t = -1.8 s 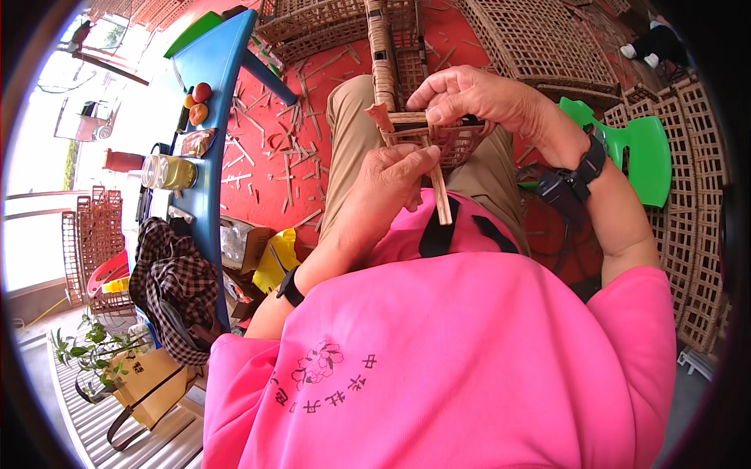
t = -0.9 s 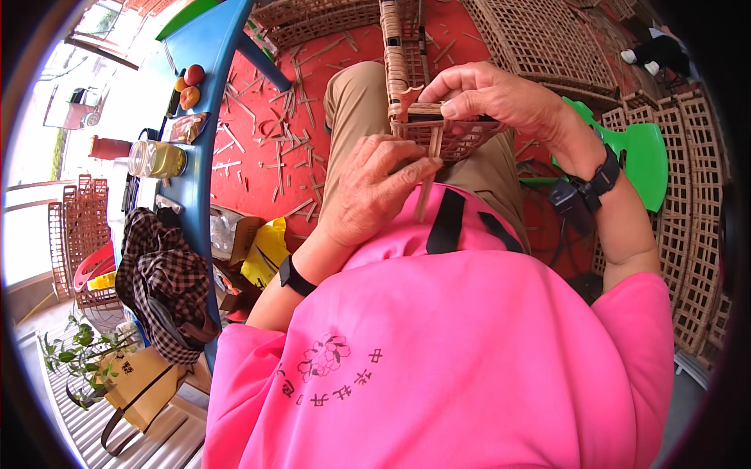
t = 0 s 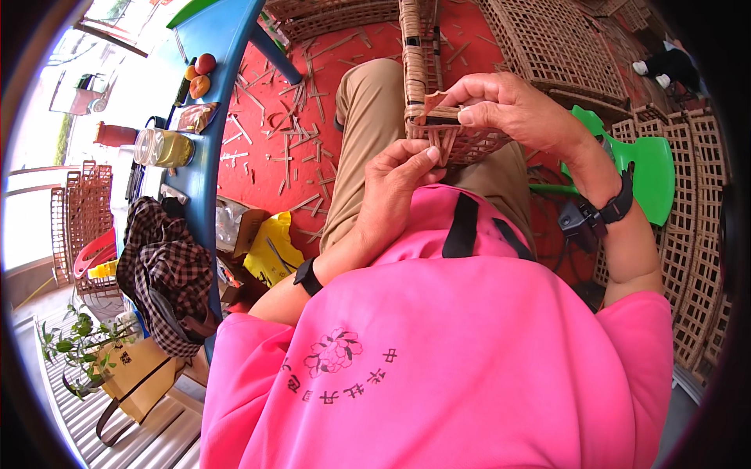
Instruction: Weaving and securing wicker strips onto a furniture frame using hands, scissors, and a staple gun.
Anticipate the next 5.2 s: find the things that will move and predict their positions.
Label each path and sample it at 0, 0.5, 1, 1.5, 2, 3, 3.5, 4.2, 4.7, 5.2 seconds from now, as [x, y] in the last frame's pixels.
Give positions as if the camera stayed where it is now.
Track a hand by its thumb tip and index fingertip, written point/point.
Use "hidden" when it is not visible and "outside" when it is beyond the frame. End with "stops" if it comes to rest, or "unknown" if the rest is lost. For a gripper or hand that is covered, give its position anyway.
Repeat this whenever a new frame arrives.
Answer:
woven wicker furniture frame: [427, 82] [424, 79] [425, 73] [423, 68] [429, 69] [426, 67] [425, 67] [419, 61] [421, 51] [424, 65]
flat tan wicker strip: [442, 143] [430, 138] [427, 138] [422, 134] [427, 130] [431, 128] [431, 128] hidden hidden hidden
flat tan wicker strip: [432, 103] [432, 103] [432, 103] [432, 103] [432, 103] [432, 103] [432, 103] [416, 85] [376, 198] [368, 217]
left hand: [433, 151]/[435, 148] [429, 147]/[426, 143] [426, 151]/[423, 146] [424, 149]/[419, 144] [425, 144]/[421, 140] [435, 155]/[422, 139] [427, 151]/[419, 133] [427, 152]/[439, 100] [432, 129]/[436, 102] [412, 149]/[425, 138]

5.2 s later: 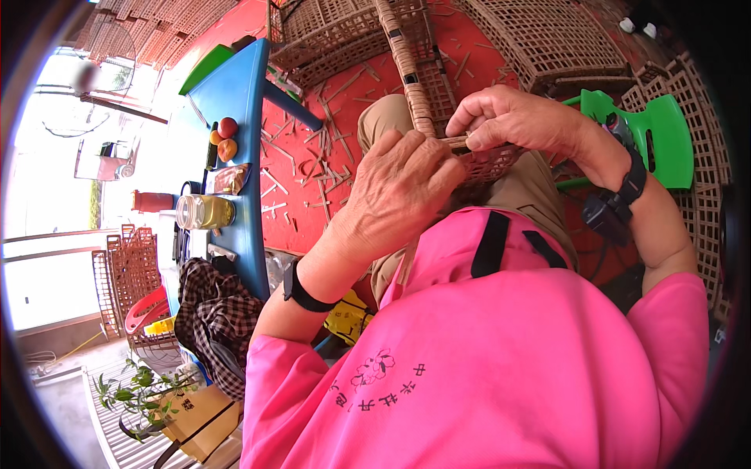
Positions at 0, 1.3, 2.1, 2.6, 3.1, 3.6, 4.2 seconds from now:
flat tan wicker strip: [407, 260] [424, 150] [449, 207] [458, 102] [443, 170] [452, 230] [477, 242]
left hand: [437, 184]/[446, 173] [415, 121]/[409, 110] [410, 175]/[434, 151] [417, 140]/[413, 131] [435, 161]/[417, 154] [447, 163]/[444, 190] [494, 189]/[460, 189]
right hand: [472, 147]/[453, 138] [471, 144]/[455, 139] [475, 164]/[466, 136] [469, 154]/[469, 131] [468, 146]/[467, 127] [464, 145]/[477, 139] [473, 171]/[475, 160]

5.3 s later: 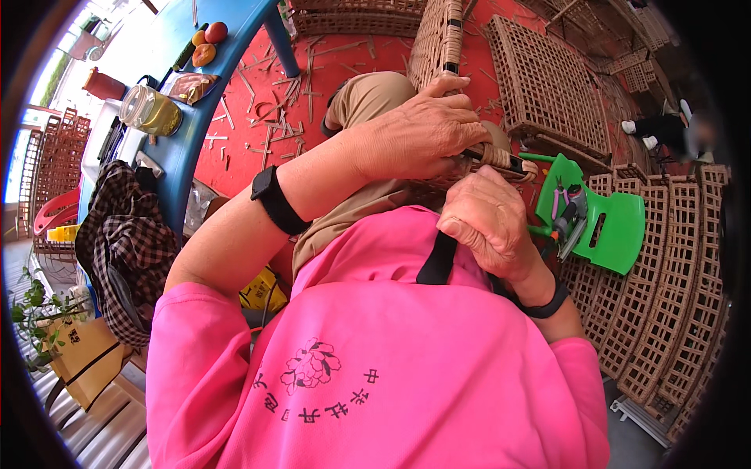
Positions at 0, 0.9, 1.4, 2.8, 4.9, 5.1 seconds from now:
woven wicker furniture frame: [440, 64] [435, 70] [436, 67] [431, 65] [456, 100] [471, 82]
flat tan wicker strip: [474, 171] [477, 173] [499, 208] [418, 192] [488, 147] [505, 126]
left hand: [458, 159]/[488, 140] [471, 170]/[489, 144] [472, 171]/[489, 140] [460, 157]/[476, 140] [488, 165]/[484, 172] [509, 128]/[504, 154]
right hand: [435, 223]/[450, 215] [471, 234]/[484, 226] [459, 236]/[508, 165] [422, 200]/[434, 217] [472, 164]/[481, 139] [482, 160]/[483, 141]

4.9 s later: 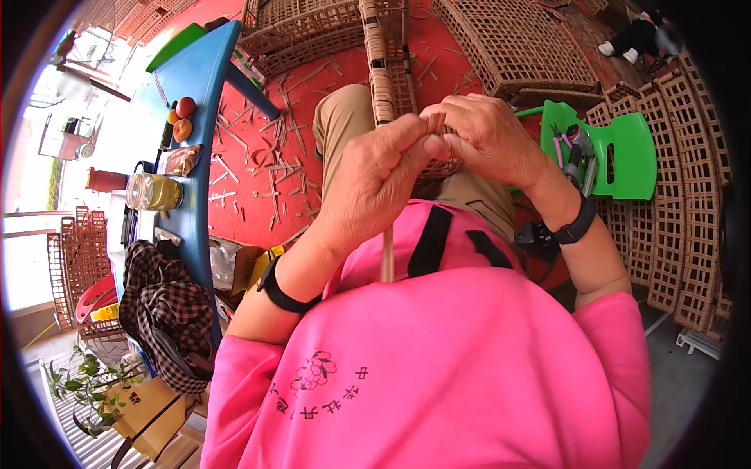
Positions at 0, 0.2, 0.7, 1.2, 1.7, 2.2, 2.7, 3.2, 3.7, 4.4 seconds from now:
woven wicker furniture frame: [394, 91] [396, 71] [397, 64] [394, 48] [398, 93] [389, 91] [386, 96] [384, 98] [390, 99] [400, 30]
flat tan wicker strip: [437, 123] [442, 97] [417, 96] [437, 75] [419, 104] hidden hidden hidden [405, 152] hidden
flat tan wicker strip: [387, 249] [387, 249] [387, 249] [387, 249] [387, 249] [387, 249] [347, 173] [381, 160] [378, 203] [378, 203]
left hand: [433, 141]/[437, 149] [438, 98]/[447, 124] [409, 94]/[420, 105] [445, 78]/[455, 99] [417, 67]/[413, 59] [426, 82]/[425, 73] [413, 184]/[415, 164] [437, 172]/[420, 154] [425, 159]/[425, 157] [417, 163]/[416, 165]
right hand: [434, 145]/[433, 118] [434, 138]/[435, 119] [433, 88]/[428, 84] [437, 89]/[430, 88] [433, 109]/[440, 90] [425, 142]/[426, 118] [417, 132]/[406, 119] [415, 130]/[408, 124] [412, 131]/[409, 127] [406, 141]/[406, 129]

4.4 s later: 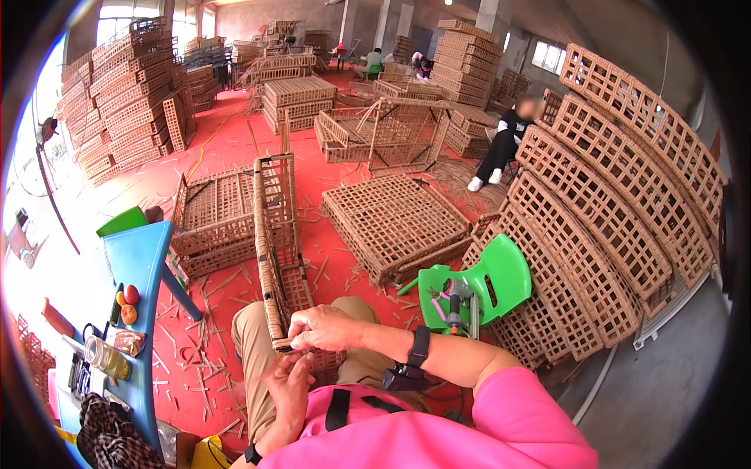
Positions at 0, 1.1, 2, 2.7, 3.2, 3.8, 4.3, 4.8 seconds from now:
woven wicker furniture frame: [283, 264] [281, 316] stops
flat tan wicker strip: hidden [310, 356] [300, 346] stops
left hand: [309, 358]/[309, 360] [304, 361]/[307, 351] [297, 354]/[303, 354] [295, 354]/[293, 354] [290, 357]/[285, 352] [293, 357]/[284, 351] [295, 356]/[285, 350] [297, 354]/[289, 347]

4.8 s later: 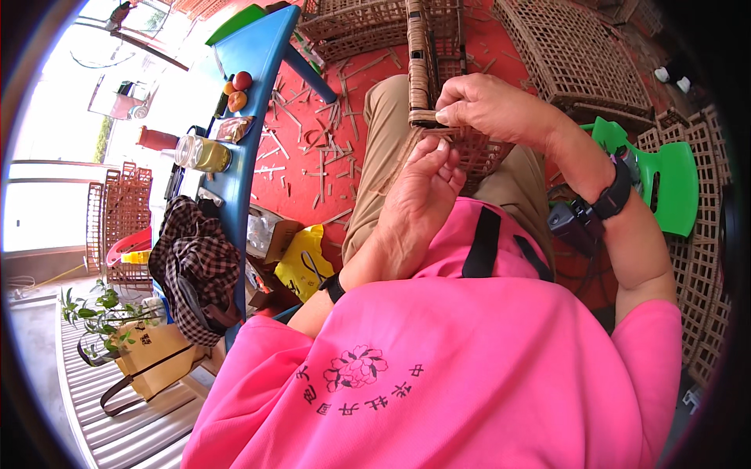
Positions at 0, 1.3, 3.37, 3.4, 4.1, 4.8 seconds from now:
flat tan wicker strip: [441, 135] [440, 131] [457, 115] [456, 115] [451, 106] [445, 109]
left hand: [441, 145]/[433, 134] [409, 154]/[409, 135] [446, 109]/[438, 102] [445, 109]/[438, 102] [442, 106]/[436, 104] [443, 102]/[439, 102]
right hand: [437, 116]/[442, 116] [441, 119]/[435, 120] [451, 135]/[449, 119] [451, 135]/[448, 118] [445, 124]/[447, 117] [449, 124]/[451, 119]

